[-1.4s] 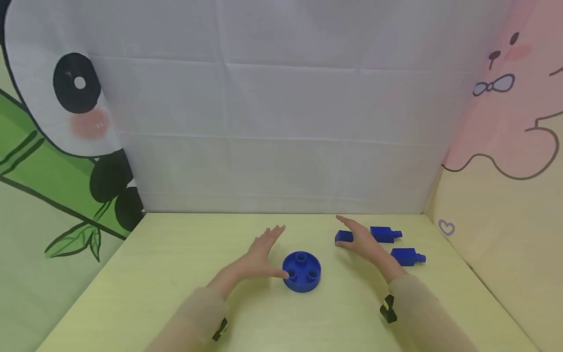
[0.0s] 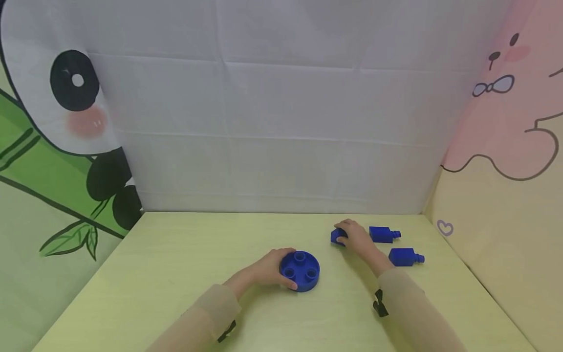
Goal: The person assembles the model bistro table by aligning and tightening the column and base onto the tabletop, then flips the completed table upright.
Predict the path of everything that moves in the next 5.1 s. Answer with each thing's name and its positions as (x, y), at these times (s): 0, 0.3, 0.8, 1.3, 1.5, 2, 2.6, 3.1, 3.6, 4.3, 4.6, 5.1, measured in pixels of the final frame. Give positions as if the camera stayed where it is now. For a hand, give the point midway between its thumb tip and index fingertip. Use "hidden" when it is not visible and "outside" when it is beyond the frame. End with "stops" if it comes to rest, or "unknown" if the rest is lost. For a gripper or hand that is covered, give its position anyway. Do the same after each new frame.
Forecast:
blue block leg with threaded tip: (341, 237) (340, 232) (335, 228) (325, 241) (321, 249) (312, 258) (313, 257) (312, 255) (313, 254) (313, 255) (314, 256) (317, 260)
right hand: (328, 231) (328, 225) (326, 219) (319, 233) (315, 241) (306, 252) (301, 253) (301, 252) (301, 251) (305, 249) (306, 250) (310, 256)

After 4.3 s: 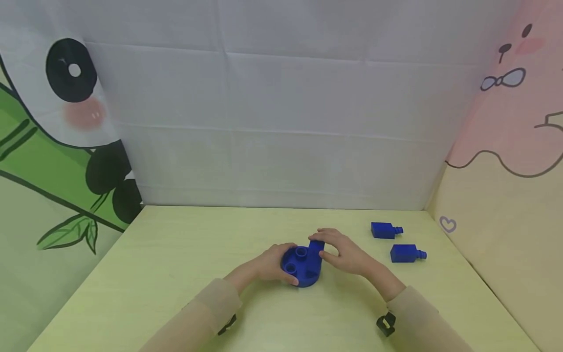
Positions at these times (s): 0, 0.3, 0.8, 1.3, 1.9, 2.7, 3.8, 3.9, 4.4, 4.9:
right hand: (306, 245) (308, 246) (311, 253) (309, 252) (315, 254) (307, 259) (308, 258) (307, 258) (301, 254) (299, 252)

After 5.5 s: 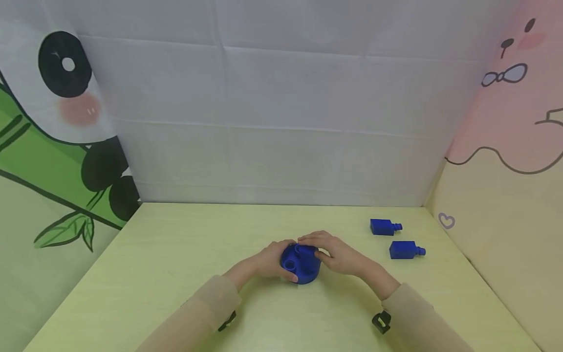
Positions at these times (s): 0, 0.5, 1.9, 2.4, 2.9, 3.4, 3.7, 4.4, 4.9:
left hand: (289, 258) (289, 258) (289, 258) (290, 258) (289, 258) (289, 258) (289, 258) (289, 258) (303, 253)
right hand: (299, 247) (300, 245) (306, 247) (307, 253) (309, 249) (309, 252) (308, 254) (311, 253) (350, 242)

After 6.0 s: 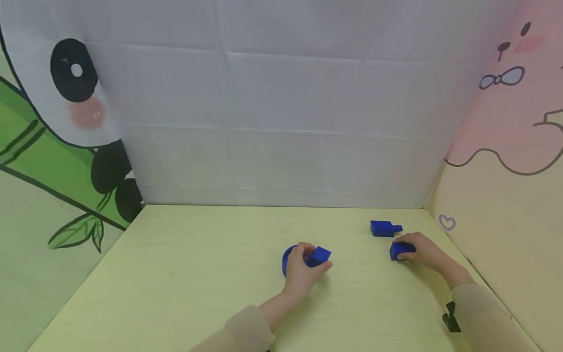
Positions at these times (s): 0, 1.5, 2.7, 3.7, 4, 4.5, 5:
round blue tabletop with three sockets: (297, 263) (306, 261) (302, 257) stops
blue block leg with threaded tip: (318, 257) (309, 262) (293, 253) (290, 247) stops
blue block leg with threaded tip: (404, 251) (358, 218) (320, 243) (313, 246) (312, 246) (312, 242) (310, 241)
left hand: (315, 255) (302, 259) (284, 247) stops
right hand: (387, 248) (354, 211) (318, 239) (311, 245) (305, 243) (303, 242) (302, 239)

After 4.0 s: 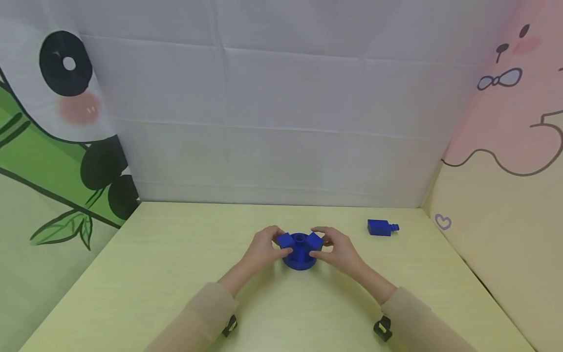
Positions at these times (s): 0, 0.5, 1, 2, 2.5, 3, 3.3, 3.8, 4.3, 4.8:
right hand: (303, 242) (300, 241) (299, 238) (297, 232) (302, 232) (307, 235) (308, 227) (306, 232) (308, 237) (308, 241)

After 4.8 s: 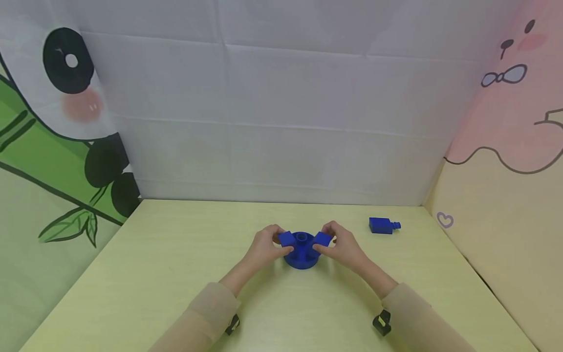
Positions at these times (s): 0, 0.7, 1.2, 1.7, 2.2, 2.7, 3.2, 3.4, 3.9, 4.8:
blue block leg with threaded tip: (320, 242) (319, 245) (318, 245) (315, 246) (314, 247) (312, 244) (310, 242) (310, 242) (308, 242) (313, 239)

